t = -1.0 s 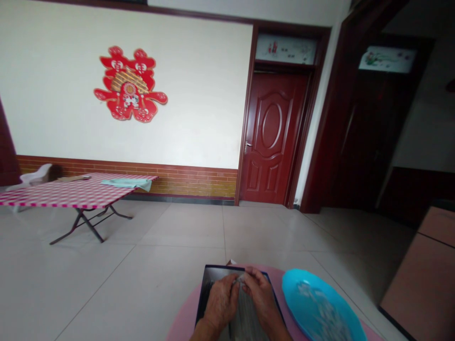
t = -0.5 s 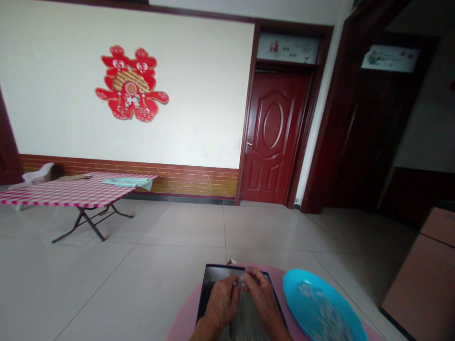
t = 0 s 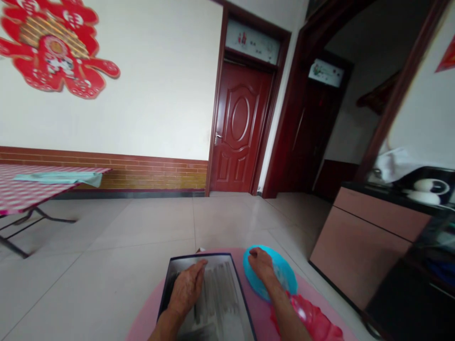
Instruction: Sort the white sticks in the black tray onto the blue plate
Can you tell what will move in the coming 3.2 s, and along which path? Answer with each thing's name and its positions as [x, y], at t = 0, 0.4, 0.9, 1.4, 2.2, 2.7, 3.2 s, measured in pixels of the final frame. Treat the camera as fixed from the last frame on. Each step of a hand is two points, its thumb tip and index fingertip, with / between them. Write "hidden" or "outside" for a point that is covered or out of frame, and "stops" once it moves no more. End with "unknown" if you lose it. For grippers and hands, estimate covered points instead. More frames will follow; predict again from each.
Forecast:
left hand: [201, 270]/[207, 261] [203, 271]/[207, 262] [202, 271]/[208, 263] [203, 270]/[209, 260] [204, 270]/[212, 259] [204, 271]/[212, 262] [203, 270]/[207, 273]

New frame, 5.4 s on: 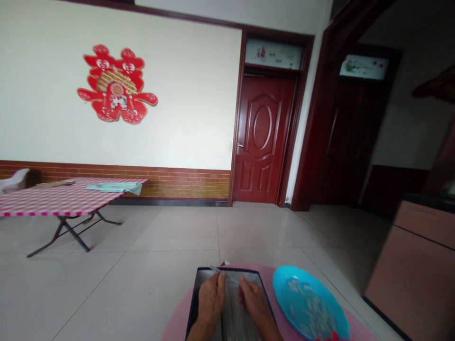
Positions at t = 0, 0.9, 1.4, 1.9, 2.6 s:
translucent white pen barrel: [226, 276] [223, 274] hidden hidden [234, 283]
left hand: [223, 273]/[227, 283] [228, 284]/[225, 268] [233, 285]/[231, 277] [234, 286]/[230, 277] [237, 286]/[238, 276]
right hand: [241, 276]/[238, 295] [233, 301]/[236, 320] [298, 299]/[303, 305] unknown

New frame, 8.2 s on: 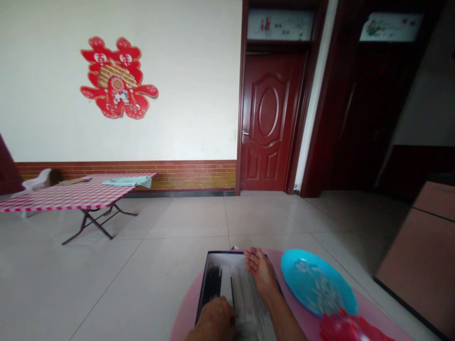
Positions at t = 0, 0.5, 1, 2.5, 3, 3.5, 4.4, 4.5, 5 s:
translucent white pen barrel: hidden hidden hidden [241, 267] [230, 260] [229, 258] [235, 257] [234, 256] [231, 252]
left hand: [229, 325]/[234, 323] [238, 285]/[233, 278] [238, 278]/[240, 290] [245, 265]/[244, 269] [231, 249]/[232, 250] [232, 248]/[232, 251] [229, 248]/[226, 252] stops
right hand: [257, 247]/[250, 249] [254, 250]/[250, 251] [252, 251]/[249, 252] [248, 253]/[242, 252] [228, 284]/[226, 282] [233, 284]/[233, 286] [256, 250]/[258, 249] [255, 249]/[257, 249] [251, 249]/[251, 248]

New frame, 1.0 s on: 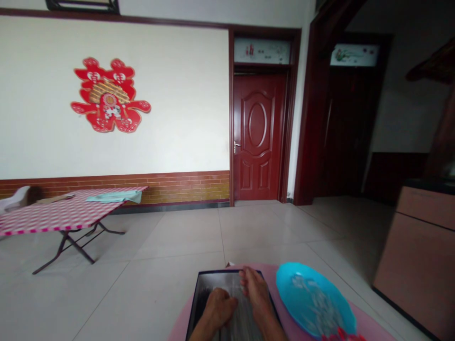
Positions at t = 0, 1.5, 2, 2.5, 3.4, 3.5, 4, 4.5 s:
translucent white pen barrel: hidden [235, 287] [222, 280] [221, 278] [227, 276] [227, 276] [224, 270] [228, 271]
left hand: [232, 301]/[234, 315] [238, 285]/[238, 290] [223, 268]/[225, 269] [223, 267]/[224, 270] [221, 266]/[218, 271] [221, 266]/[218, 271] [222, 267]/[219, 269] [227, 269]/[224, 270]
right hand: [246, 268]/[242, 269] [242, 271]/[236, 269] [222, 309]/[219, 306] [227, 308]/[227, 310] [250, 266]/[252, 265] [248, 266]/[250, 266] [243, 266]/[244, 265] [238, 268]/[239, 264]

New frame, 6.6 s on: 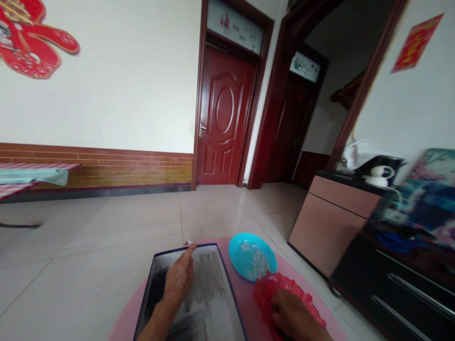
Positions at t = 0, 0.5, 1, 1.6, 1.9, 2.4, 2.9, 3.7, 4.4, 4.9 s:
translucent white pen barrel: hidden hidden hidden [196, 253] [194, 255] [193, 256] [183, 262] stops
left hand: [189, 260]/[195, 246] [190, 259]/[195, 246] [191, 256]/[196, 245] [194, 259]/[201, 248] [192, 259]/[198, 255] [192, 257]/[198, 254] [193, 260]/[198, 258] [194, 261]/[198, 261] stops

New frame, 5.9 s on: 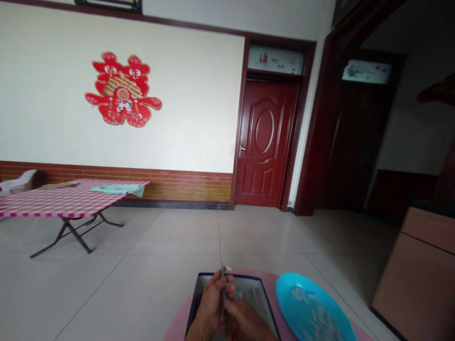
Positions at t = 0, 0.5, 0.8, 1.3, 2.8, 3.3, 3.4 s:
translucent white pen barrel: [224, 286] [225, 278] [226, 274] hidden [244, 283] stops
right hand: [228, 291]/[221, 323] [242, 280]/[239, 295] [263, 276]/[259, 283] [307, 302]/[298, 297] [249, 277]/[247, 270] [244, 277]/[241, 271] [247, 276]/[242, 267]

